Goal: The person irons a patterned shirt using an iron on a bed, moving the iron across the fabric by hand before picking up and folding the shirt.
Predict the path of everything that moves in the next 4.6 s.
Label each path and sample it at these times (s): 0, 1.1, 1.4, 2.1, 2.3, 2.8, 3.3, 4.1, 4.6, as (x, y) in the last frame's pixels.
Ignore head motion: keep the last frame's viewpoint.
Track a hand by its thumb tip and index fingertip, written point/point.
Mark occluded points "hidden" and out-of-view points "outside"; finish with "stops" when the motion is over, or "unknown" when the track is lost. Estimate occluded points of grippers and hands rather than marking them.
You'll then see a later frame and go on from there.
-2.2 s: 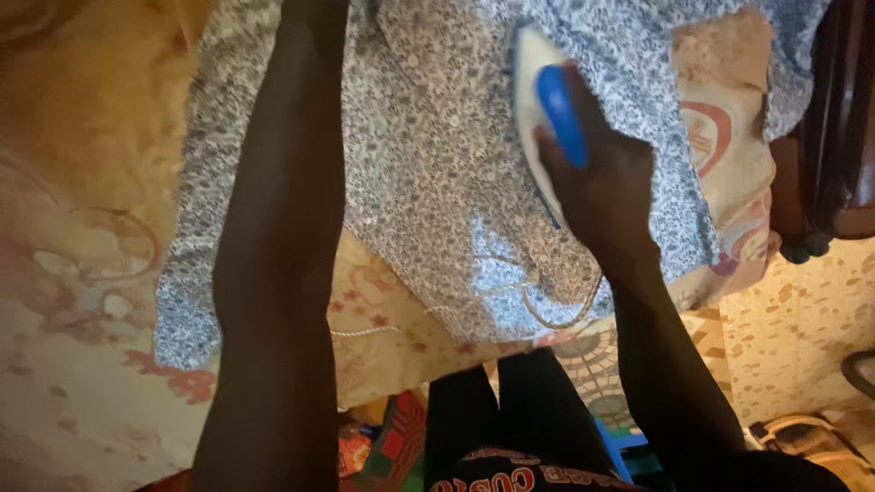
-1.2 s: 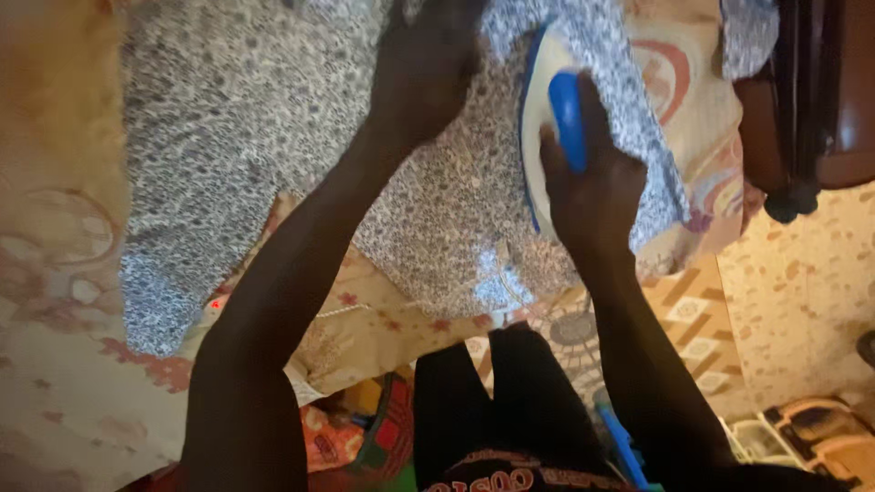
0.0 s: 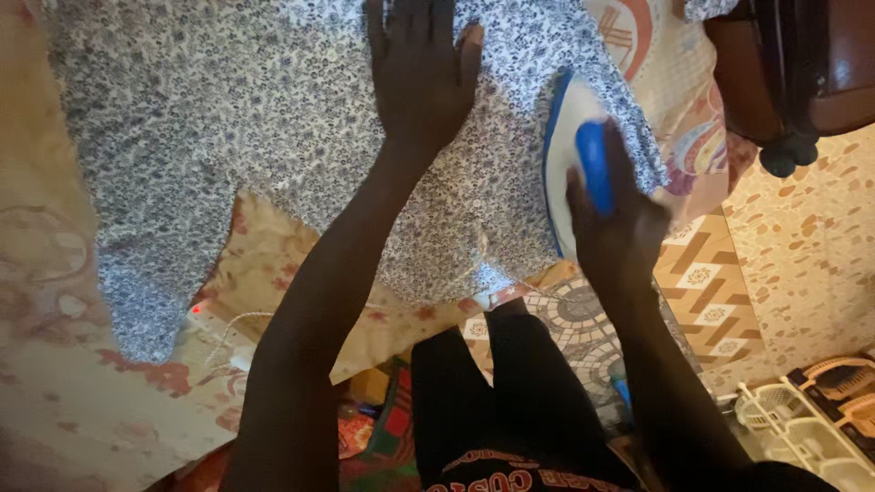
blue and white iron: (584, 167) (599, 214) (579, 249) (504, 223) (494, 225) (493, 260) (495, 272) (539, 270) (571, 288)
left hand: (474, 29)/outside (523, 280)/(518, 276) (519, 291)/(514, 285) (469, 259)/(452, 264) (472, 263)/(459, 269) (481, 270)/(471, 268) (487, 266)/(476, 261) (482, 272)/(475, 267) (482, 268)/(472, 268)
right hand: (568, 166)/(604, 115) (592, 224)/(620, 180) (568, 256)/(589, 211) (488, 223)/(497, 186) (487, 230)/(490, 196) (483, 259)/(486, 224) (481, 271)/(484, 236) (523, 270)/(539, 237) (557, 285)/(576, 260)

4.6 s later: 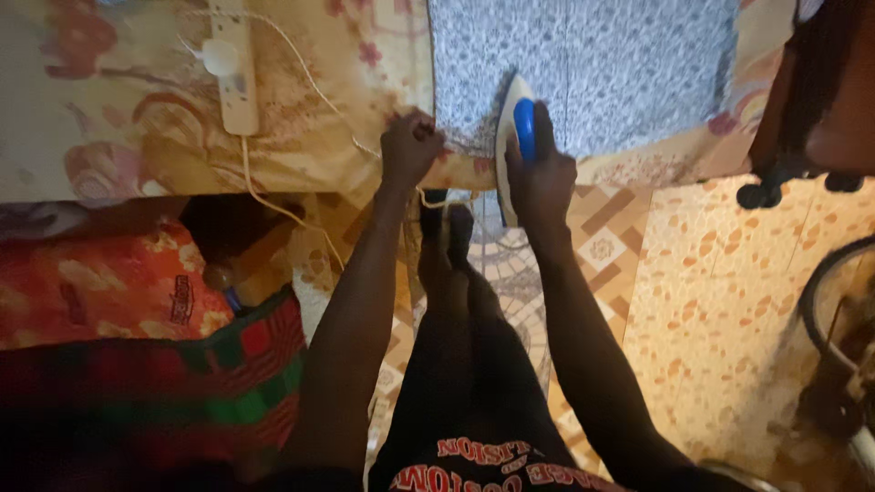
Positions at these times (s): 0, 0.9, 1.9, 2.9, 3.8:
blue and white iron: (521, 144) outside outside (527, 136) (555, 100)
left hand: (441, 133)/(432, 131) (440, 138)/(433, 130) (444, 143)/(437, 133) (488, 78)/(466, 28) (491, 83)/(469, 34)
right hand: (510, 137)/(542, 100) outside outside (523, 148)/(554, 114) (535, 119)/(569, 79)

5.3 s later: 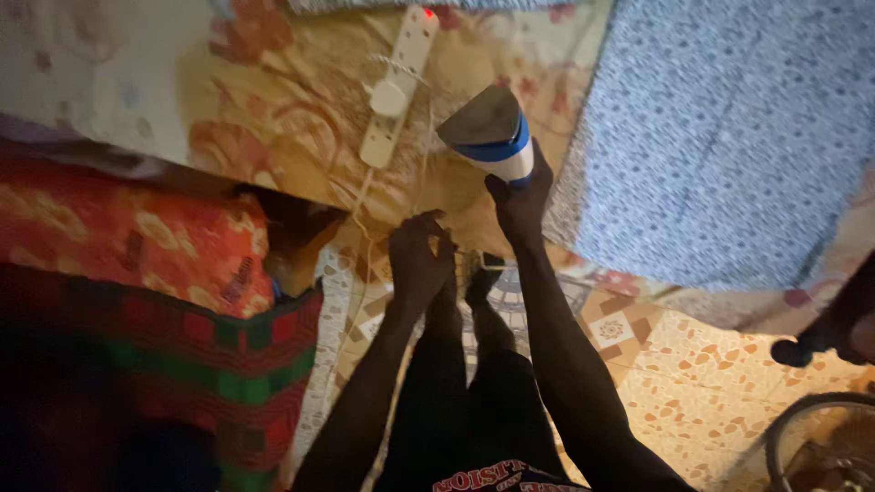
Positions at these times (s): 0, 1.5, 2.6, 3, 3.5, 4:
blue and white iron: (492, 134) outside stops
blue and white floral patterned shirt: (718, 137) outside outside outside outside outside
left hand: (446, 237)/(442, 221) outside outside outside outside outside
right hand: (488, 178)/(509, 144) outside outside outside outside outside

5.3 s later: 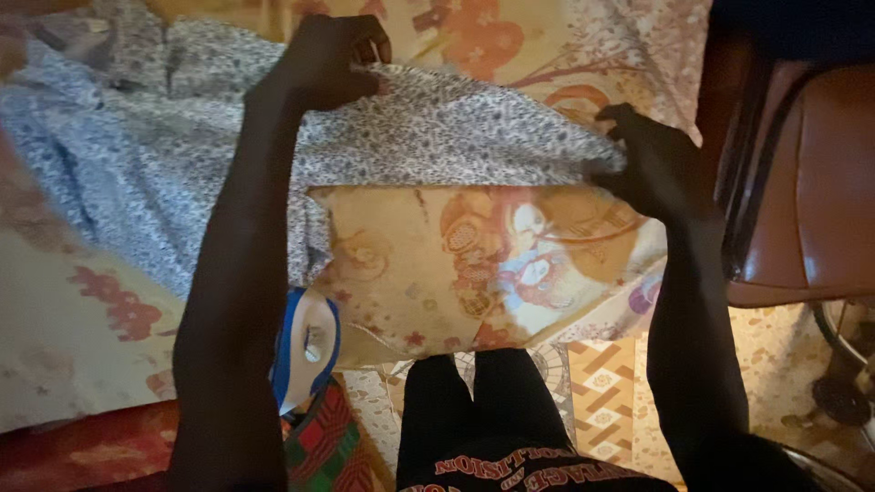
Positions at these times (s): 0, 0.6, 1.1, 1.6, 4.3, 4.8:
blue and white iron: (306, 348) (306, 348) (306, 348) (306, 348) (258, 162) (285, 163)
blue and white floral patterned shirt: (226, 157) (242, 158) (166, 190) stops
left hand: (389, 92)/(380, 60) (392, 60)/(386, 46) (446, 197)/(412, 169) (413, 311)/(406, 296) unknown
right hand: (580, 183)/(596, 120) (595, 126)/(634, 93) (563, 169)/(606, 147) (350, 385)/(324, 346) (266, 160)/(246, 110) (293, 160)/(277, 107)

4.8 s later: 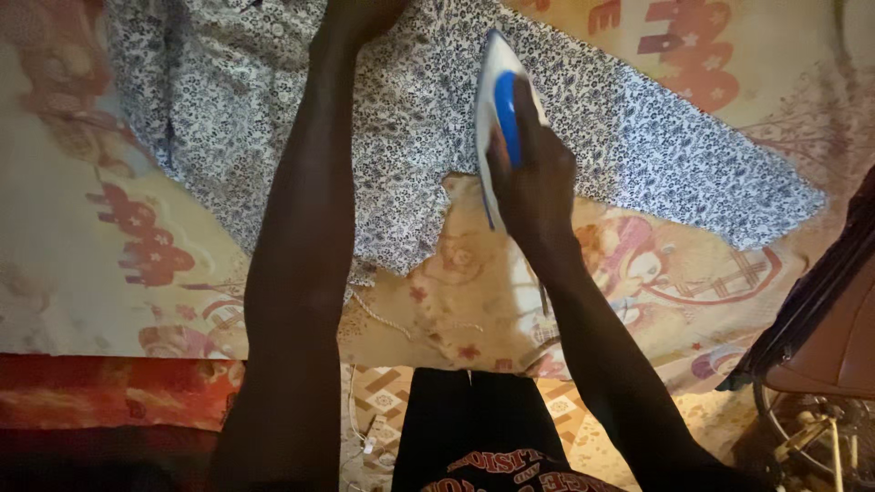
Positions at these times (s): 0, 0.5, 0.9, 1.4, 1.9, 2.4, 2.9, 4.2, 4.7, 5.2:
blue and white iron: (506, 126) (528, 134) (550, 118) (552, 81) (565, 85) (595, 106) (590, 140) (630, 187) (599, 193) (609, 216)
right hand: (490, 124)/(519, 65) (515, 129)/(545, 80) (542, 115)/(573, 69) (542, 78)/(582, 22) (552, 80)/(596, 29) (583, 108)/(628, 62) (582, 134)/(627, 96) (610, 177)/(661, 148) (574, 192)/(618, 155) (589, 209)/(635, 175)

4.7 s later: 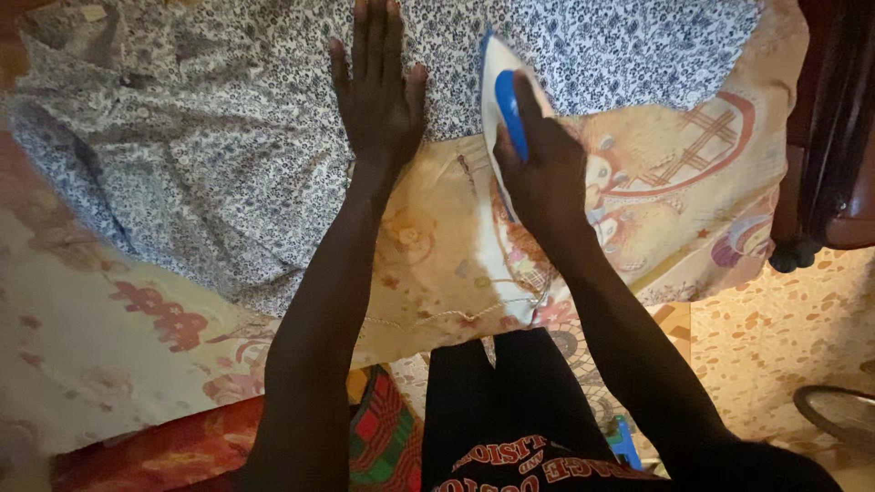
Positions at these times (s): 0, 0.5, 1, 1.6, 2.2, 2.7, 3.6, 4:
blue and white iron: (511, 123) (528, 141) (571, 108) (611, 76) (598, 57) (622, 59) (685, 82) (688, 91)
left hand: (415, 67)/(390, 10) (441, 70)/(417, 16) (479, 79)/(465, 22) (485, 81)/(463, 20) (486, 77)/(462, 17) (485, 79)/(462, 19) (479, 77)/(457, 18) (573, 100)/(587, 31)
right hand: (495, 131)/(514, 72) (514, 142)/(538, 85) (563, 110)/(594, 61) (606, 65)/(652, 8) (587, 49)/outside (614, 47)/(647, 5) (686, 53)/(723, 17) (691, 67)/(718, 39)

